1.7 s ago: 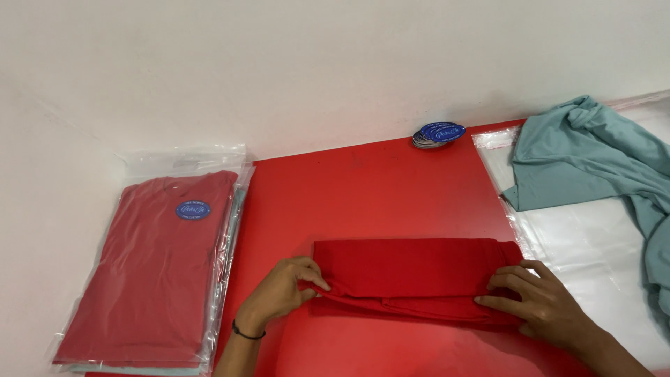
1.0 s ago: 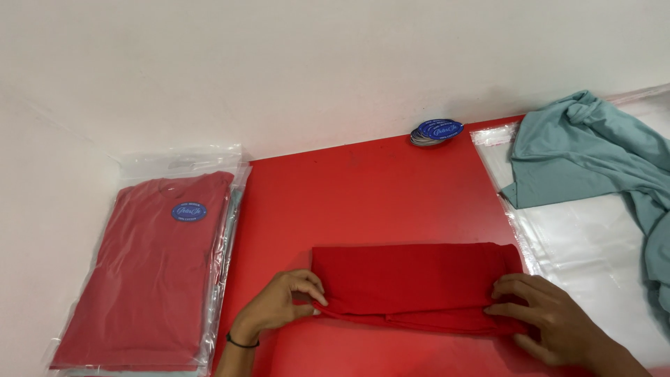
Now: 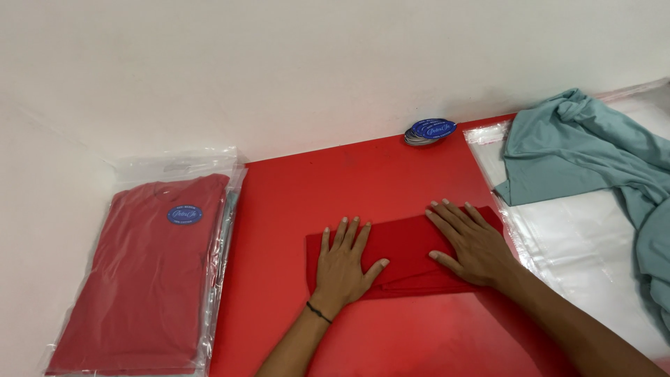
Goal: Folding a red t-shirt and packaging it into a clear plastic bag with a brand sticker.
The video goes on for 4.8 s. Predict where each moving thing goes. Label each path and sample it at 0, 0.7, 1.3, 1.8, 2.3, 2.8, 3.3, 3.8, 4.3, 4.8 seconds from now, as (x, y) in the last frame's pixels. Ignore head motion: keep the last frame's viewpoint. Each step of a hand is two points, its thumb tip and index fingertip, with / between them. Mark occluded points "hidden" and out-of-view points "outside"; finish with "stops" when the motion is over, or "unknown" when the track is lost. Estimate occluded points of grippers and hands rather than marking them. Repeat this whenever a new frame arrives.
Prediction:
folded red t-shirt: (404, 254) (409, 219) (404, 223) stops
crumpled teal t-shirt: (609, 159) (609, 159) (662, 177) outside outside (660, 226) (647, 228) (644, 234) (651, 223) (640, 217)
clear plastic bag: hidden hidden (565, 241) (565, 241) (562, 233) (578, 229) (574, 239) (507, 217) (421, 243) (380, 258)
left hand: (388, 260)/(368, 226) (385, 224)/(364, 197) (383, 225)/(362, 198) (384, 224)/(363, 198) (385, 225)/(364, 198) (420, 204)/(421, 193) (531, 181)/(512, 194) (456, 185)/(457, 178) (333, 208)/(341, 197) (302, 217)/(312, 210)
right hand: (427, 253)/(425, 216) (525, 178)/(540, 145) outside (558, 215)/(571, 213) (559, 194)/(565, 195) (576, 185)/(567, 186) (550, 216)/(536, 208) (576, 225)/(592, 203) (551, 217)/(586, 187) (434, 242)/(430, 217)

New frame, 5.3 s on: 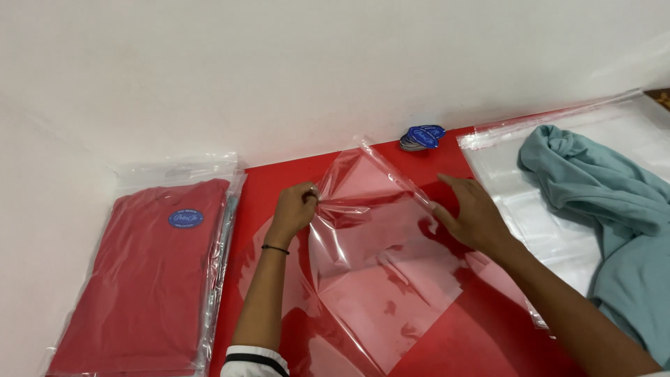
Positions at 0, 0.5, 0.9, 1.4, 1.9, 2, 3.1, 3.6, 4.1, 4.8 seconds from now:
clear plastic bag: (361, 262) (364, 267) (369, 264) (363, 270) (360, 277) (360, 276) (356, 242) (349, 246) (354, 230) (366, 214)
left hand: (314, 201)/(321, 201) (323, 197)/(326, 177) (340, 214)/(334, 192) (381, 222)/(386, 213) (399, 222)/(396, 220) (397, 223)/(397, 222) (349, 207)/(349, 213) (362, 196)/(363, 202) (364, 185)/(361, 188) (341, 211)/(335, 200)
right hand: (433, 207)/(438, 176) (422, 216)/(423, 212) (434, 209)/(432, 205) (423, 228)/(424, 198) (420, 238)/(403, 225) (423, 232)/(408, 219) (445, 204)/(449, 188) (410, 238)/(399, 226) (408, 237)/(382, 224) (392, 236)/(378, 203)

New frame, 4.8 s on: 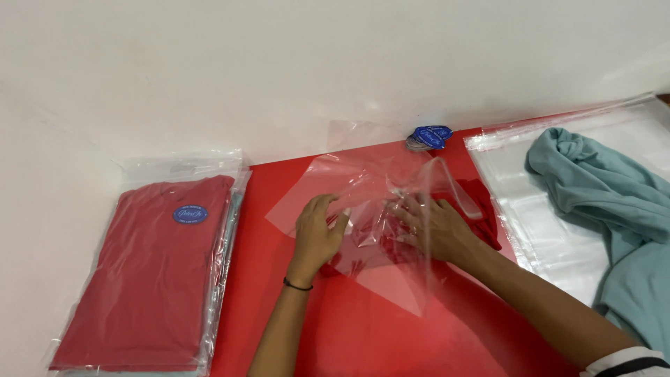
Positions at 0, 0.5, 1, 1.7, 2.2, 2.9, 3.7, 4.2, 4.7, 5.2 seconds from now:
clear plastic bag: (372, 215) (379, 221) (384, 226) (375, 227) (359, 238) (348, 232) (347, 249) (346, 240) stops
left hand: (347, 212)/(341, 200) (341, 229)/(333, 211) (338, 228)/(327, 207) (316, 224)/(318, 212) (321, 223)/(314, 198) (315, 213)/(318, 205) (335, 239)/(334, 215) (328, 237)/(332, 219) (337, 237)/(337, 217) (348, 234)/(345, 203)
right hand: (397, 237)/(385, 204) (387, 232)/(380, 212) (385, 235)/(371, 190) (367, 258)/(345, 223) (356, 283)/(329, 243) (374, 254)/(359, 208) (361, 277)/(339, 229) (374, 215)/(366, 185) (365, 224)/(357, 200) (361, 222)/(346, 210)

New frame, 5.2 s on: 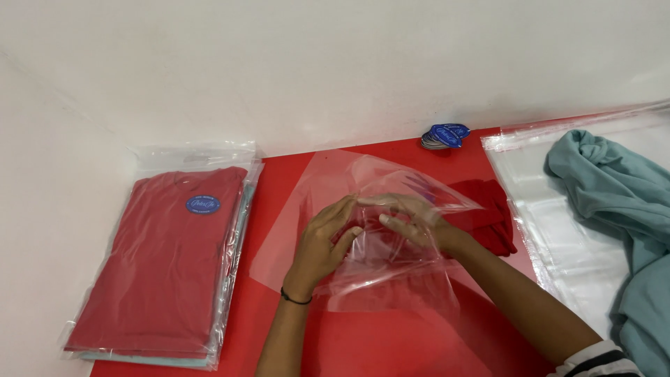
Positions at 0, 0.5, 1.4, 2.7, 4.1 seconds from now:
folded red t-shirt: (403, 226) (403, 226) (428, 255) (532, 308) (557, 305)
clear plastic bag: (361, 232) (352, 227) (340, 227) (365, 215) (363, 233)
left hand: (362, 230)/(360, 199) (330, 215)/(329, 193) (321, 220)/(324, 196) (357, 203)/(363, 179) (401, 234)/(403, 228)
right hand: (375, 218)/(360, 205) (468, 214)/(444, 212) (433, 248)/(440, 219) (531, 295)/(511, 270) (564, 294)/(549, 261)

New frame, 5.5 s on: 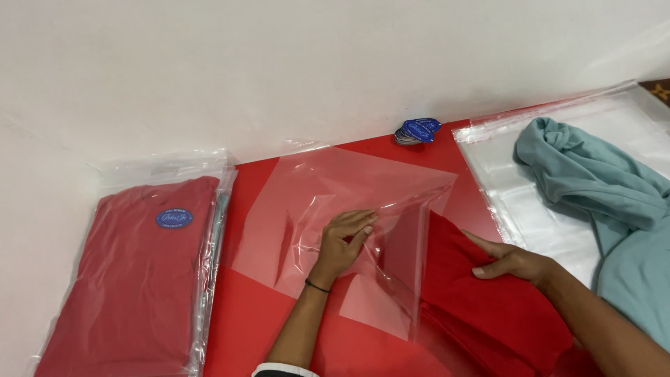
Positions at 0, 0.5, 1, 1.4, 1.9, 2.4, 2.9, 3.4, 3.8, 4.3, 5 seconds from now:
folded red t-shirt: (476, 295) (458, 276) (450, 273) (441, 273) (432, 278) (434, 277) (420, 269) (416, 269) (417, 266) (401, 258) (408, 263)
clear plastic bag: (340, 236) (335, 231) (329, 231) (328, 235) (333, 235) (366, 219) (367, 213) (371, 218) (368, 216) (369, 220) (387, 232)
left hand: (372, 226)/(379, 217) (369, 227)/(375, 218) (361, 222)/(366, 209) (324, 228)/(314, 212) (320, 231)/(318, 213) (352, 271)/(323, 235) (360, 280)/(320, 232) (362, 289)/(325, 233) (362, 286)/(320, 229) (363, 288)/(321, 229) (357, 277)/(322, 233)
right hand: (476, 275)/(453, 232) (437, 259)/(411, 228) (423, 238)/(411, 220) (415, 241)/(403, 235) (406, 242)/(397, 223) (406, 251)/(404, 214) (381, 240)/(378, 213) (373, 240)/(389, 225) (360, 222)/(383, 219) (362, 193)/(358, 203) (367, 214)/(366, 208)

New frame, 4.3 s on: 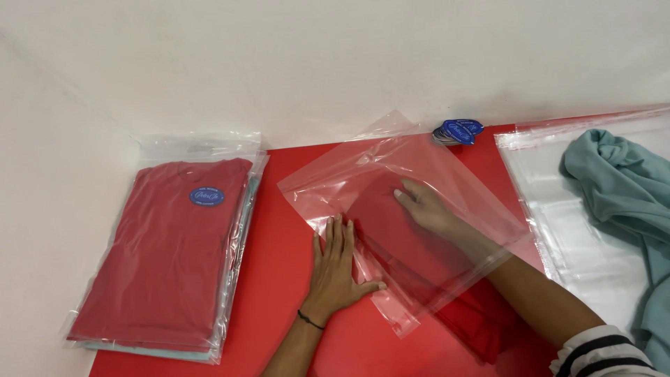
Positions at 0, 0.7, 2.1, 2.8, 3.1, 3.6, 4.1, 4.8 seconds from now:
folded red t-shirt: (429, 260) (437, 266) (428, 262) (426, 271) (425, 269) (412, 251) (414, 254) (419, 260)
clear plastic bag: (400, 218) (418, 232) (430, 231) (430, 238) (430, 232) stops
left hand: (387, 285)/(350, 222) (383, 273)/(351, 226) (387, 279)/(351, 225) (380, 269)/(347, 227) (378, 266)/(350, 234) (390, 292)/(346, 226) (388, 288)/(352, 232) (355, 251)/(344, 229)
right hand: (395, 189)/(390, 199) (399, 212)/(397, 205) (382, 194)/(383, 195) (366, 206)/(364, 203) (359, 203)/(351, 184) (359, 188)/(361, 171) (366, 181)/(377, 174) (367, 203)/(358, 180)

